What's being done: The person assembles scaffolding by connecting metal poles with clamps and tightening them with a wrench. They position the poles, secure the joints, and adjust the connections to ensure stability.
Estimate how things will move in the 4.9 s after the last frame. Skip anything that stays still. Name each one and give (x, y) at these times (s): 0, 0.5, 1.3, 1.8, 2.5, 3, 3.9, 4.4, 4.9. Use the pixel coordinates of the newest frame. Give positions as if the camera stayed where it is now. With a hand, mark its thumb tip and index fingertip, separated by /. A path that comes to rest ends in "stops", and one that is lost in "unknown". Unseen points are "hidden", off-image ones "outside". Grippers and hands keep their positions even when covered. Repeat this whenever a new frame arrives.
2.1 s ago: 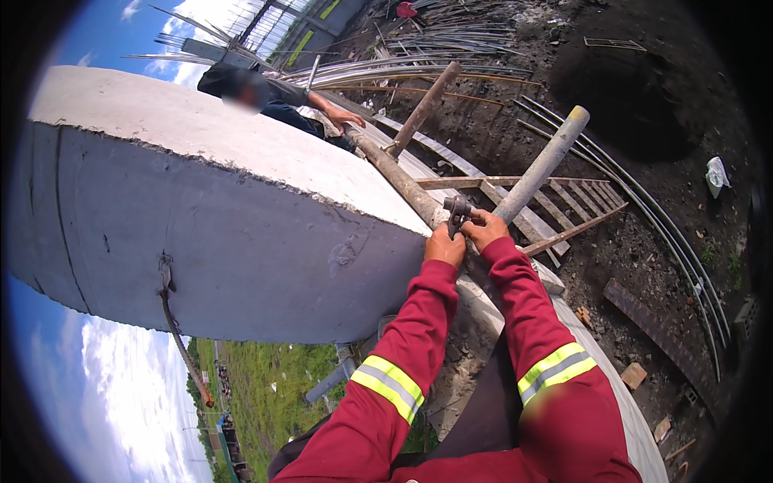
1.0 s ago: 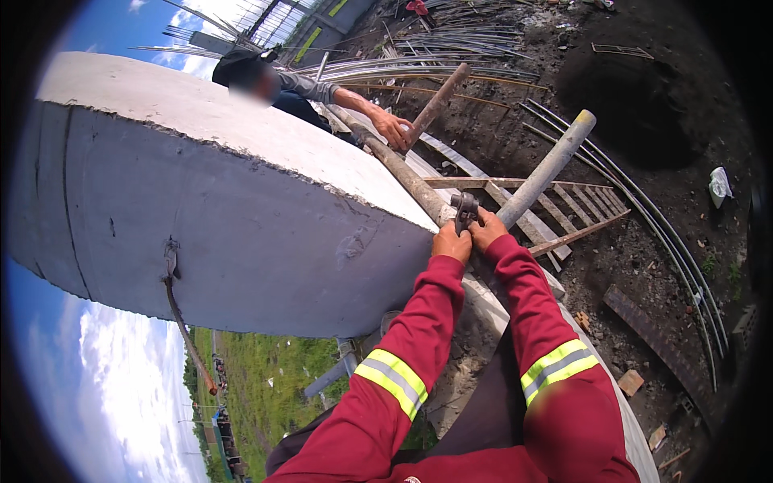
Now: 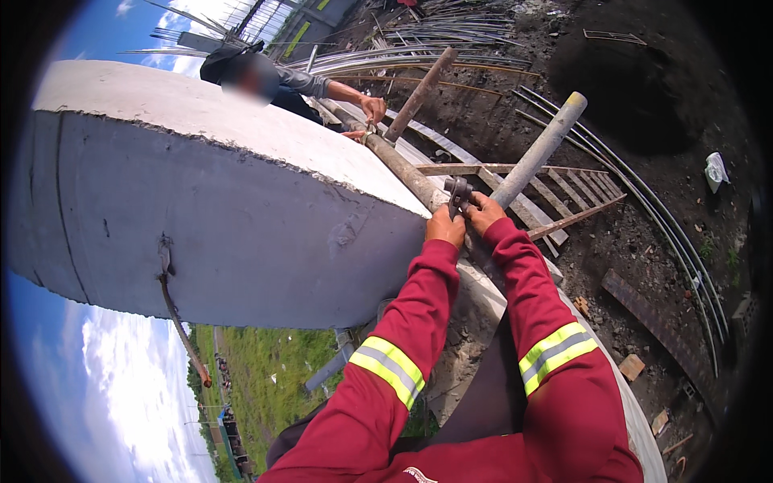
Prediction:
left hand: (459, 215)/(453, 213) (459, 214)/(454, 213) (457, 216)/(449, 203) (458, 215)/(439, 197) (457, 216)/(437, 198) (456, 215)/(440, 199) (457, 215)/(447, 206) stops

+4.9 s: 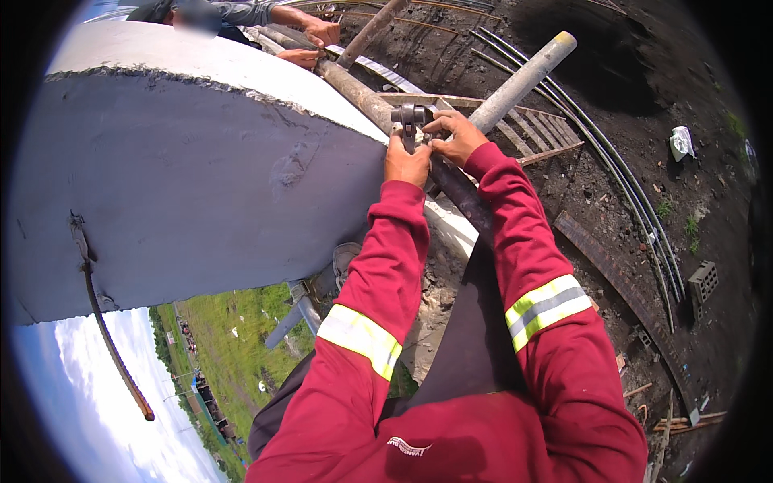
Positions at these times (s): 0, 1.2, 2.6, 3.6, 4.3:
metal ratchet scaffold wrench: (409, 128) (400, 129) (404, 129) (423, 226) (455, 277)
left hand: (423, 145)/(412, 135) (415, 146)/(407, 136) (424, 144)/(413, 138) (431, 232)/(424, 221) (461, 291)/(464, 280)

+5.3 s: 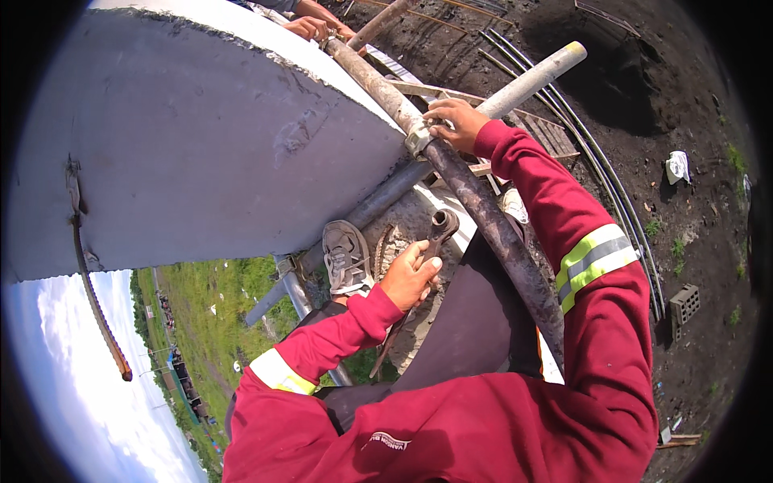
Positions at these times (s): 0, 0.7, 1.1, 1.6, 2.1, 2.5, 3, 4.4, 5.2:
metal ratchet scaffold wrench: (426, 256) (429, 240) (412, 169) (424, 179) (409, 167) (440, 191) (478, 143) (403, 184) (411, 190)
left hand: (439, 261)/(428, 244) (437, 244)/(428, 232) (412, 143)/(418, 152) (422, 143)/(429, 148) (414, 152)/(405, 132) (436, 152)/(420, 139) (424, 122)/(419, 107) (433, 96)/(413, 106) (431, 105)/(412, 113)
right hand: (431, 130)/(429, 120) (437, 125)/(426, 111) (447, 111)/(440, 105) (446, 85)/(438, 82) (434, 79)/(426, 82) (443, 120)/(456, 124) (505, 175)/(493, 154) (387, 209)/(383, 216) (392, 234)/(391, 247)

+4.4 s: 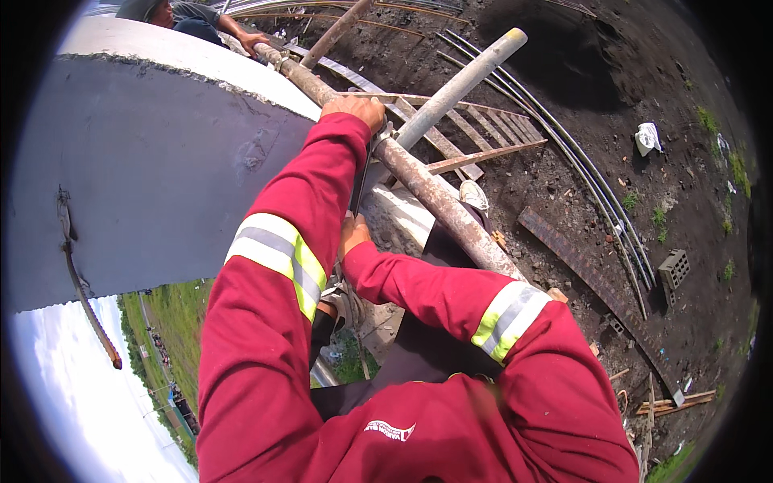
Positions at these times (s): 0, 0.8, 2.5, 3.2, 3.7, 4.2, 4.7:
metal ratchet scaffold wrench: (360, 187) (368, 192) (420, 172) (448, 124) (364, 193) (446, 106) (363, 194)
left hand: (378, 101)/(362, 113) (377, 109)/(362, 120) (390, 107)/(375, 118) (393, 107)/(375, 120) (390, 104)/(372, 115) (394, 109)/(375, 119) (389, 105)/(370, 118)
right hand: (348, 213)/(345, 220) (356, 236)/(358, 249) (432, 210)/(448, 222) (494, 140)/(510, 136) (345, 224)/(353, 227) (501, 102)/(519, 95) (343, 234)/(352, 229)

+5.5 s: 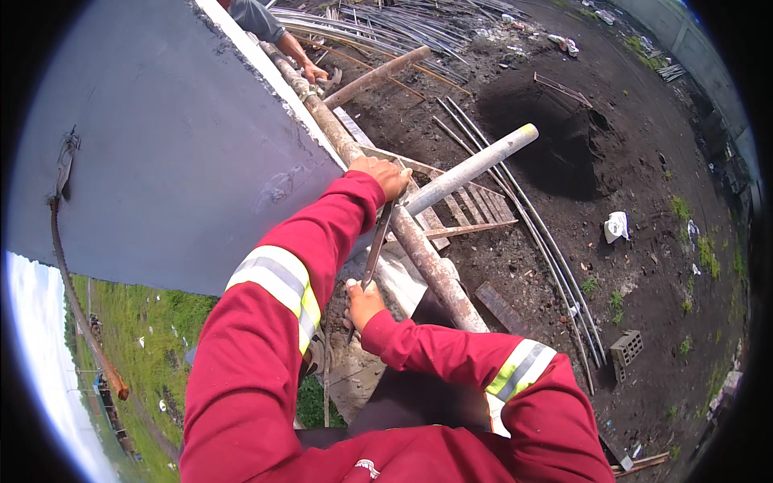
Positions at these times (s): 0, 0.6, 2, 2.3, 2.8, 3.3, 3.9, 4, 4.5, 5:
metal ratchet scaffold wrench: (378, 242) (453, 198) (363, 242) (418, 239) (405, 247) (443, 232) (402, 252) (372, 247) (461, 196) (455, 224)
right hand: (347, 279)/(351, 287) (488, 221)/(505, 220) (333, 272)/(340, 276) (423, 291)/(430, 296) (397, 295)/(403, 305) (465, 277)/(476, 288) (388, 317)/(396, 312) (332, 304)/(345, 298) (511, 216)/(520, 213) (490, 265)/(508, 268)

